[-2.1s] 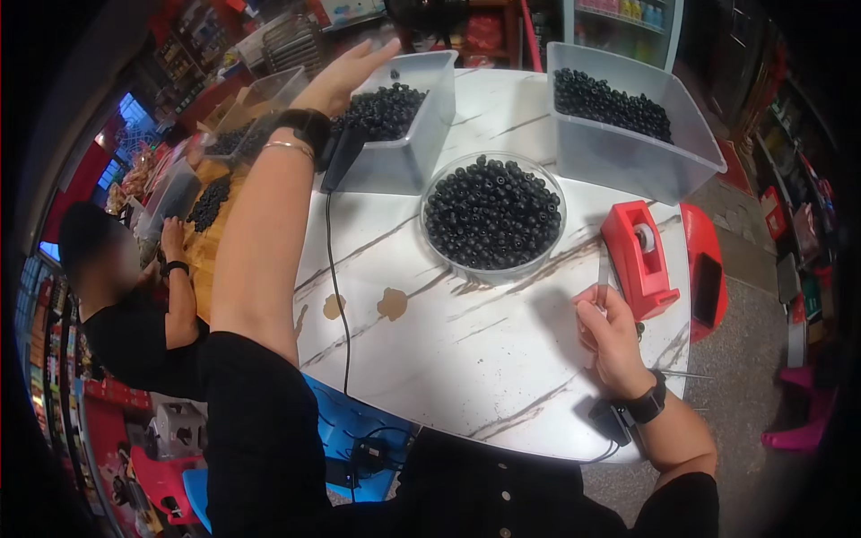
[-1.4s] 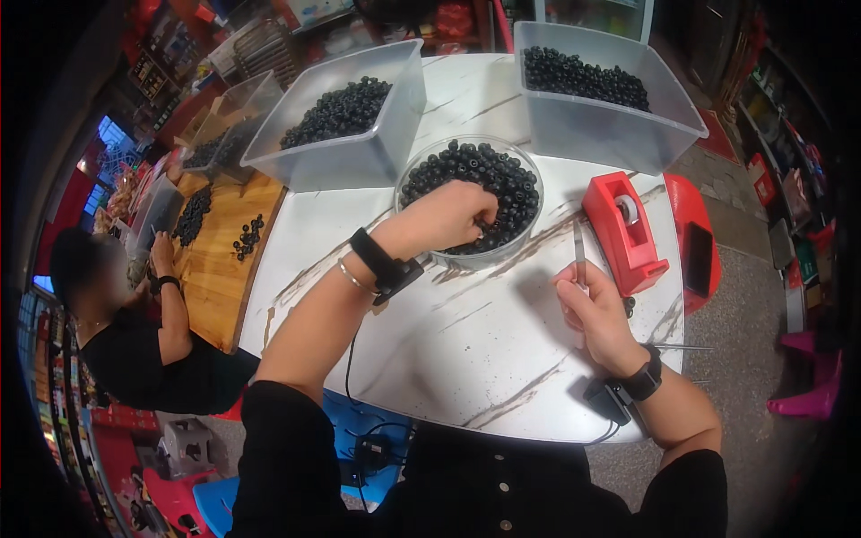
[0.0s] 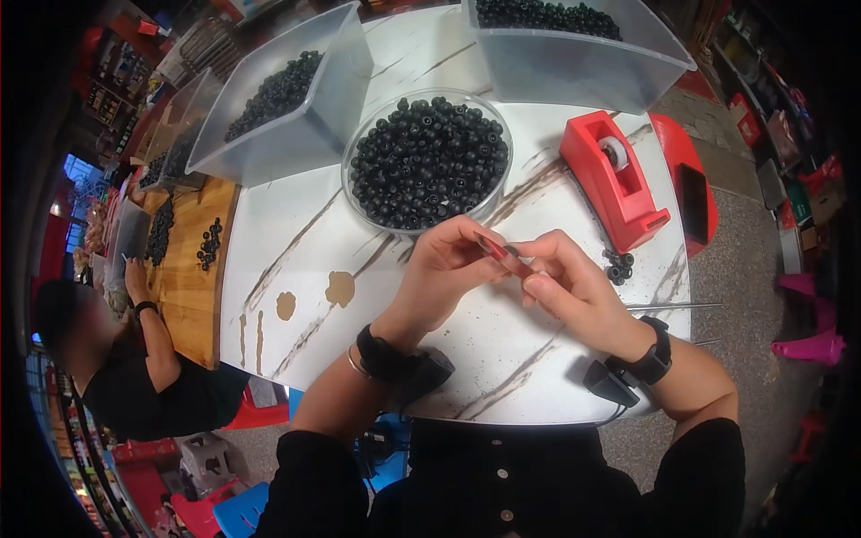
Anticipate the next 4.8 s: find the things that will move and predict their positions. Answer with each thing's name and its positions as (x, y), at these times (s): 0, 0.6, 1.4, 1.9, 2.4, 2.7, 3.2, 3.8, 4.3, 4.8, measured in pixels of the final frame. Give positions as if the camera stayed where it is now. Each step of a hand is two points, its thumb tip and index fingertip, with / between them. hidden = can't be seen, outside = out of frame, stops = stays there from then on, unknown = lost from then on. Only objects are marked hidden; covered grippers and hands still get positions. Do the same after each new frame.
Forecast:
small knife: (515, 264) (514, 269) (547, 241) (548, 230) (554, 227) (552, 234) (547, 239) (555, 238) (549, 248) (517, 261)
black bead: (511, 252) (509, 258) (466, 220) (463, 225) (461, 230) (478, 259) (483, 271) (483, 275) (471, 265) (463, 261)
black bead: hidden hidden hidden hidden (494, 227) (512, 257) (529, 269) (532, 273) (518, 260) (514, 250)
left hand: (501, 267)/(495, 250) (500, 275)/(496, 252) (459, 230)/(467, 211) (460, 184)/(459, 168) (493, 233)/(515, 204) (510, 262)/(527, 249) (519, 286)/(535, 256) (526, 292)/(536, 263) (512, 271)/(516, 252) (507, 259)/(501, 254)
right hand: (534, 283)/(521, 260) (535, 284)/(520, 265) (540, 263)/(523, 251) (543, 252)/(524, 244) (546, 252)/(527, 244) (541, 259)/(537, 261) (539, 264)/(540, 271) (540, 264)/(535, 267) (548, 255)/(532, 260) (535, 279)/(524, 254)

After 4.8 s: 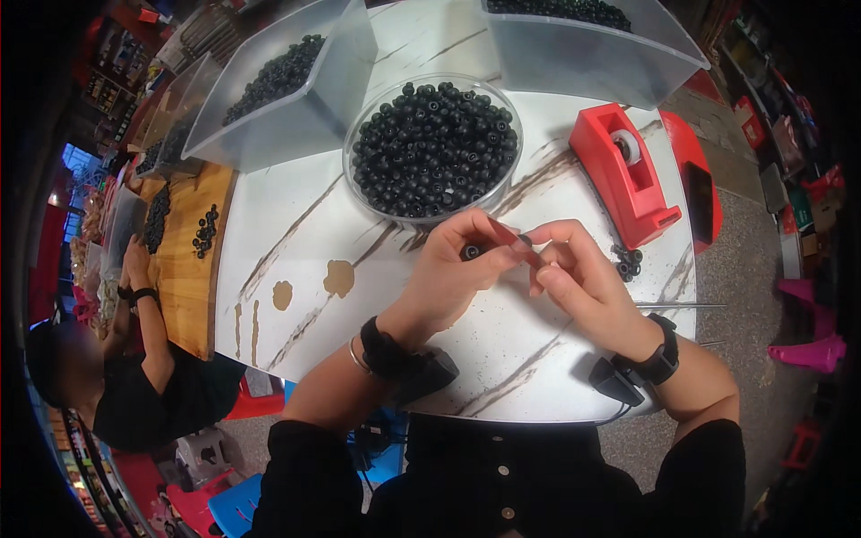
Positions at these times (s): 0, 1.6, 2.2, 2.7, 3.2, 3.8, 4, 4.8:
small knife: (526, 253) (562, 228) (558, 214) (557, 210) (563, 214) (562, 218) (557, 218) (519, 258)
black bead: (470, 252) (458, 238) hidden hidden hidden hidden hidden hidden
black bead: (523, 242) (493, 278) (448, 297) hidden hidden hidden hidden hidden
black bead: hidden hidden hidden hidden (458, 196) (524, 239) (518, 247) (516, 245)
left hand: (515, 251)/(510, 245) (470, 203)/(489, 208) (459, 308)/(444, 281) (251, 25)/(234, 3) (444, 209)/(464, 192) (513, 241)/(527, 219) (512, 259)/(520, 236) (506, 261)/(502, 243)
right hand: (545, 273)/(533, 247) (551, 252)/(536, 238) (549, 245)/(535, 231) (548, 244)/(537, 230) (552, 243)/(541, 233) (548, 249)/(538, 238) (554, 247)/(536, 239) (538, 278)/(525, 248)

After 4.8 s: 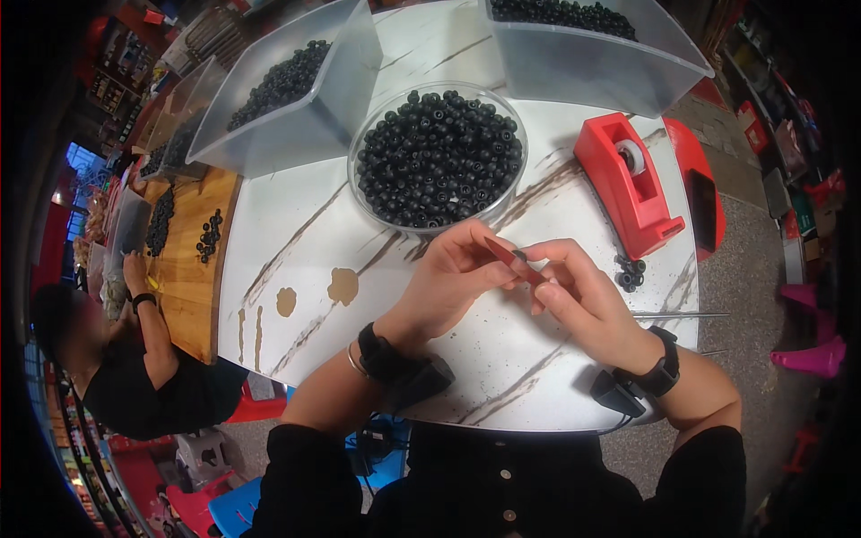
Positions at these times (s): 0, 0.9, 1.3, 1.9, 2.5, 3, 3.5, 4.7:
small knife: (522, 269) (546, 260) (558, 243) (552, 245) (553, 247) (522, 269) (522, 274) (557, 244)
black bead: (519, 256) (532, 294) (496, 261) (477, 258) (461, 256) (467, 261) (471, 263) (432, 202)
black bead: hidden hidden hidden (462, 206) (513, 268) (515, 259) (518, 262) hidden
left hand: (509, 272)/(506, 254) (524, 311)/(521, 289) (483, 263)/(492, 250) (455, 208)/(467, 197) (499, 280)/(515, 260) (508, 274)/(502, 255) (506, 280)/(503, 262) (452, 167)/(461, 183)
right hand: (541, 289)/(529, 259) (541, 292)/(526, 268) (556, 264)/(530, 255) (554, 262)/(526, 265) (570, 247)/(531, 257) (544, 285)/(522, 262) (544, 292)/(526, 270) (553, 268)/(530, 256)

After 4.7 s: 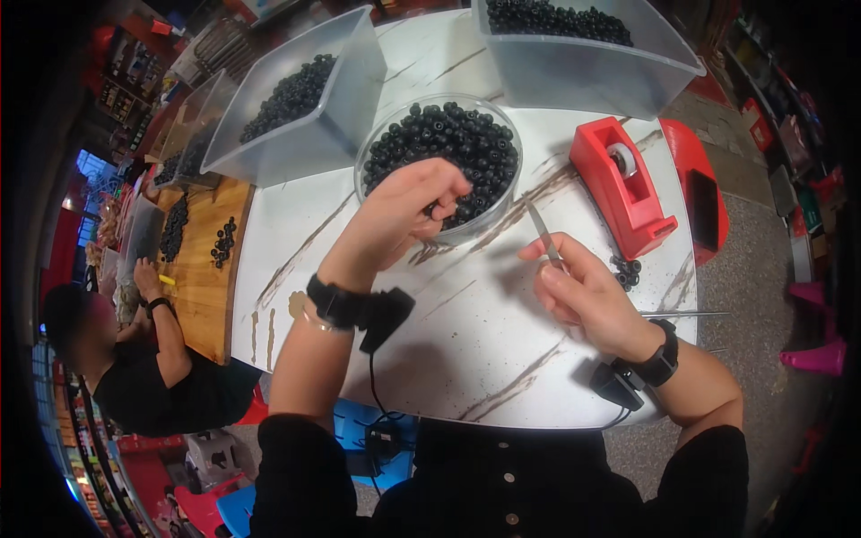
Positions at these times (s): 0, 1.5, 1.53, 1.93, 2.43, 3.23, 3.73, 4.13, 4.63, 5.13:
small knife: (549, 245) (555, 244) (554, 244) (547, 255) (541, 273) (519, 272) (540, 258) (545, 241) (548, 233) (552, 232)
black bead: hidden (471, 277) (471, 275) (481, 280) (468, 272) (466, 269) (481, 281) (424, 236) hidden hidden
black bead: hidden (511, 274) (509, 273) (526, 284) (517, 264) (517, 262) (528, 282) (474, 229) hidden hidden
left hand: (448, 175)/(458, 190) (509, 285)/(517, 267) (509, 286)/(515, 268) (515, 289)/(519, 271) (508, 278)/(510, 263) (509, 271)/(503, 265) (520, 290)/(516, 278) (464, 232)/(462, 226) (354, 74)/(358, 59) (428, 201)/(444, 190)
right hand: (545, 268)/(524, 257) (540, 269)/(527, 256) (539, 271)/(527, 257) (526, 298)/(540, 287) (547, 276)/(528, 268) (538, 288)/(529, 272) (538, 273)/(524, 260) (538, 273)/(522, 256) (545, 259)/(529, 248) (548, 261)/(530, 249)

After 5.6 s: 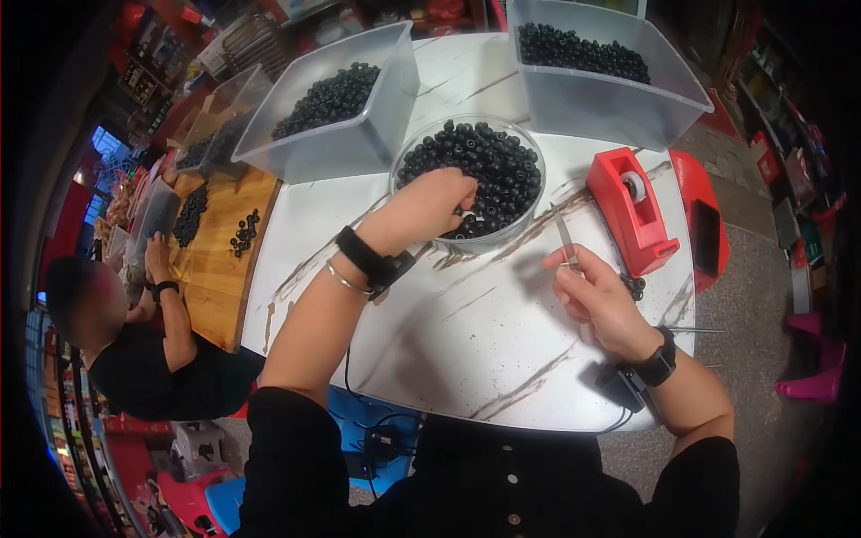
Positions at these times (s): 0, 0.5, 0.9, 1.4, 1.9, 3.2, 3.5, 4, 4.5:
small knife: (569, 250) (570, 257) (543, 267) (541, 276) (544, 267) (570, 257) stops
black bead: hidden (547, 271) (534, 267) (537, 263) (535, 268) (470, 246) hidden hidden hidden
left hand: (452, 216)/(467, 205) (541, 288)/(553, 248) (529, 273)/(529, 254) (526, 273)/(525, 260) (527, 274)/(525, 263) (472, 222)/(494, 221) (459, 224)/(462, 210) (469, 230)/(473, 216) (461, 225)/(468, 217)
right hand: (562, 273)/(549, 267) (579, 257)/(553, 261) (560, 284)/(544, 264) (556, 293)/(545, 267) (559, 286)/(544, 274) (556, 283)/(544, 268) (557, 286)/(544, 269) (558, 281)/(544, 266) (558, 278)/(546, 268)

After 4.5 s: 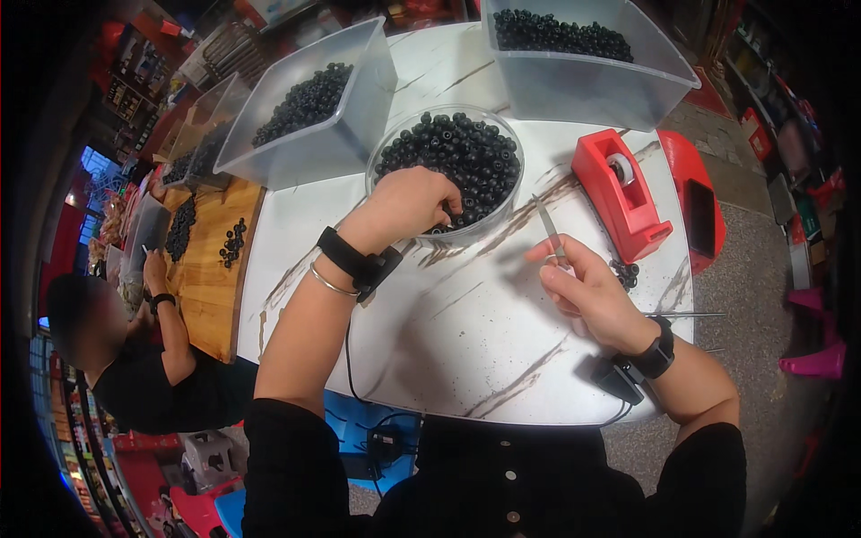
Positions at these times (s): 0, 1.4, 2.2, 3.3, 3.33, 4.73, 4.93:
small knife: (556, 243) (551, 261) (523, 272) (552, 248) (551, 246) (559, 241) (561, 242)
black bead: hidden (527, 273) (522, 264) (496, 257) (494, 253) (456, 219) (476, 246)
black bead: hidden hidden hidden hidden hidden (493, 216) (506, 241)
left hand: (443, 220)/(449, 211) (521, 281)/(518, 273) (511, 276)/(507, 268) (491, 256)/(495, 256) (488, 250)/(495, 254) (486, 213)/(479, 207) (505, 252)/(505, 236)
right hand: (543, 270)/(531, 260) (555, 275)/(539, 271) (543, 289)/(531, 276) (542, 277)/(535, 272) (543, 276)/(535, 272) (549, 265)/(540, 267) (567, 250)/(544, 255)

